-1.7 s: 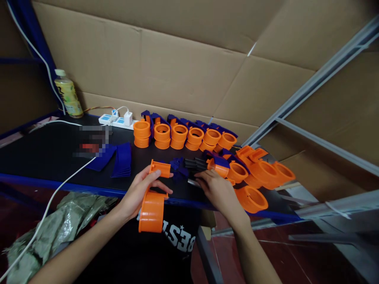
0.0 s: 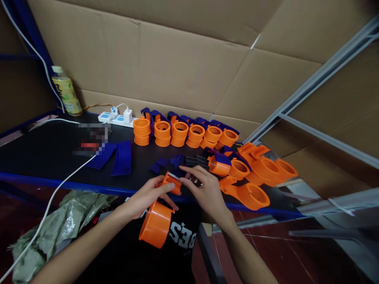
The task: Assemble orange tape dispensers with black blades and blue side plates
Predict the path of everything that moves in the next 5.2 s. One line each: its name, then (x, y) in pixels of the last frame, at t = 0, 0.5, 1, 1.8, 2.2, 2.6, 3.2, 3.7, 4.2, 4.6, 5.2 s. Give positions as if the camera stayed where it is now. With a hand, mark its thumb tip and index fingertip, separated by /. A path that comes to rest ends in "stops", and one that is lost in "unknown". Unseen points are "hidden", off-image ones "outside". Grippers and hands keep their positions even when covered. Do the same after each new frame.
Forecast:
orange tape dispenser body: (159, 214) (158, 209) (162, 209) (150, 201) (148, 202) (154, 202) (155, 207) (153, 209) (154, 213) (164, 209) (157, 184)
silver serrated blade: (174, 176) (171, 171) (169, 168) hidden hidden (152, 160) (158, 164) (159, 166) (164, 170) (171, 176) (153, 162)
black plastic blade insert: hidden (197, 165) (172, 172) (154, 162) (152, 161) (153, 164) (159, 170) (160, 172) (164, 176) (176, 179) (158, 163)
small blue side plate: hidden hidden hidden hidden (183, 167) (182, 170) (173, 169) (170, 175) (173, 182) (168, 173) (161, 159)
left hand: (176, 183)/(177, 182) (171, 177)/(172, 176) (172, 176)/(170, 173) (149, 159)/(164, 169) (149, 158)/(162, 167) (159, 166)/(164, 168) (167, 175)/(165, 173) (167, 177)/(165, 176) (167, 185)/(171, 174) (168, 187)/(172, 166) (153, 182)/(150, 155)
right hand: (183, 176)/(181, 168) (202, 172)/(195, 167) (179, 180)/(175, 175) (189, 170)/(182, 163) (191, 174)/(181, 164) (181, 175)/(179, 164) (170, 176)/(172, 167) (169, 183)/(170, 171) (174, 188)/(179, 180) (183, 186)/(178, 170) (159, 195)/(163, 162)

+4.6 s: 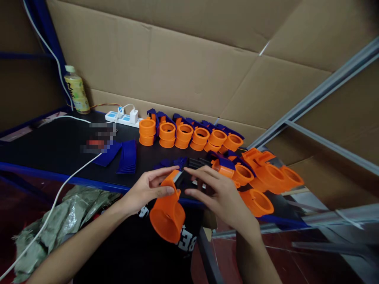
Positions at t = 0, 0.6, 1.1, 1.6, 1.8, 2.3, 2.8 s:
orange tape dispenser body: (168, 209) (163, 184) (141, 179) (160, 199) (160, 197) (158, 178) (160, 184)
silver serrated blade: (177, 177) (160, 163) (156, 159) (153, 155) (147, 153) (134, 148) (138, 154)
black plastic blade insert: (181, 180) (164, 163) hidden hidden hidden hidden hidden
small blue side plate: (174, 174) (167, 160) (157, 164) (147, 168) (144, 165) (138, 157) (144, 166)
long blue plastic plate: (128, 156) (128, 156) (129, 155) (130, 153) (132, 147) (166, 158) (168, 166)
left hand: (173, 188)/(177, 168) (160, 182)/(156, 155) (142, 155)/(155, 151) (150, 161)/(164, 155) (148, 160)/(162, 159) (144, 155)/(145, 148) (155, 166)/(148, 154)
right hand: (188, 188)/(183, 172) (164, 195)/(169, 163) (166, 141)/(162, 150) (137, 140)/(140, 145) (139, 140)/(142, 140) (178, 166)/(174, 165) (176, 176)/(174, 181)

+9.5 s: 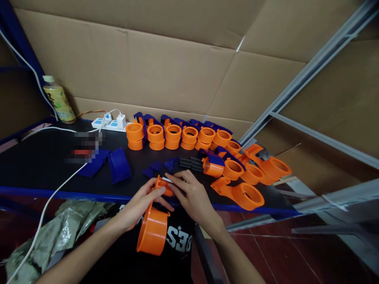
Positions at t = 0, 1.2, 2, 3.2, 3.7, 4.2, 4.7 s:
orange tape dispenser body: (155, 221) (156, 215) (150, 214) (150, 213) (148, 211) (151, 212) (149, 218)
silver serrated blade: (167, 180) (157, 172) (154, 171) (143, 169) (141, 168) (145, 170) (148, 172)
black plastic blade insert: hidden (161, 177) (153, 176) (144, 174) (142, 172) (146, 175) (148, 177)
left hand: (166, 186)/(168, 184) (159, 178)/(160, 178) (154, 177)/(155, 177) (152, 174)/(150, 170) (150, 172)/(150, 168) (154, 176)/(152, 172) (155, 177)/(155, 176)
right hand: (171, 185)/(165, 175) (167, 182)/(164, 178) (164, 196)/(150, 186) (164, 175)/(159, 169) (166, 173)/(160, 172) (164, 177)/(163, 164) (163, 181)/(158, 167)

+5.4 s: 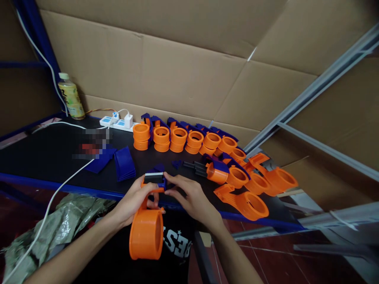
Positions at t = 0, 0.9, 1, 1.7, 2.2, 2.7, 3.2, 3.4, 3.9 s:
orange tape dispenser body: (147, 224) (156, 205) (154, 207) (121, 196) (135, 197) (147, 177) (146, 189) (150, 194) (147, 195)
silver serrated blade: (154, 174) (148, 170) (148, 169) (140, 159) (135, 152) (133, 156) (130, 162) (136, 174) (140, 190)
small blue side plate: (163, 183) (160, 174) (160, 173) (139, 166) (123, 161) (128, 159) (134, 175) (139, 190) (140, 212)
long blue plastic plate: (124, 163) (124, 163) (124, 163) hidden hidden (153, 160) (163, 179) (164, 193) (166, 207)
left hand: (161, 184)/(158, 179) (154, 185)/(153, 164) (153, 183)/(151, 164) (115, 151)/(134, 142) (125, 155)/(147, 154) (133, 159)/(129, 151) (147, 177)/(139, 158) (151, 195)/(145, 163) (154, 219)/(151, 173)
right hand: (169, 190)/(162, 173) (154, 221)/(152, 197) (155, 215)/(148, 201) (136, 160)/(135, 154) unknown

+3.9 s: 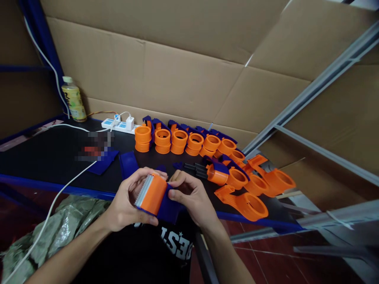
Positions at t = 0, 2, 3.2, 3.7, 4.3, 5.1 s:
orange tape dispenser body: (153, 195) (242, 150) hidden (244, 151) stops
orange tape dispenser body: (276, 179) (276, 179) hidden (162, 206) (151, 207) (159, 216)
silver serrated blade: (195, 190) (195, 190) (195, 190) (193, 189) (189, 187) (182, 182)
left hand: (158, 219)/(155, 175) (173, 201)/(185, 203) (178, 207)/(187, 204) (162, 177)/(169, 177) (158, 174)/(161, 180) (170, 184)/(171, 182)
right hand: (167, 190)/(172, 188) (239, 138)/(242, 137) unknown

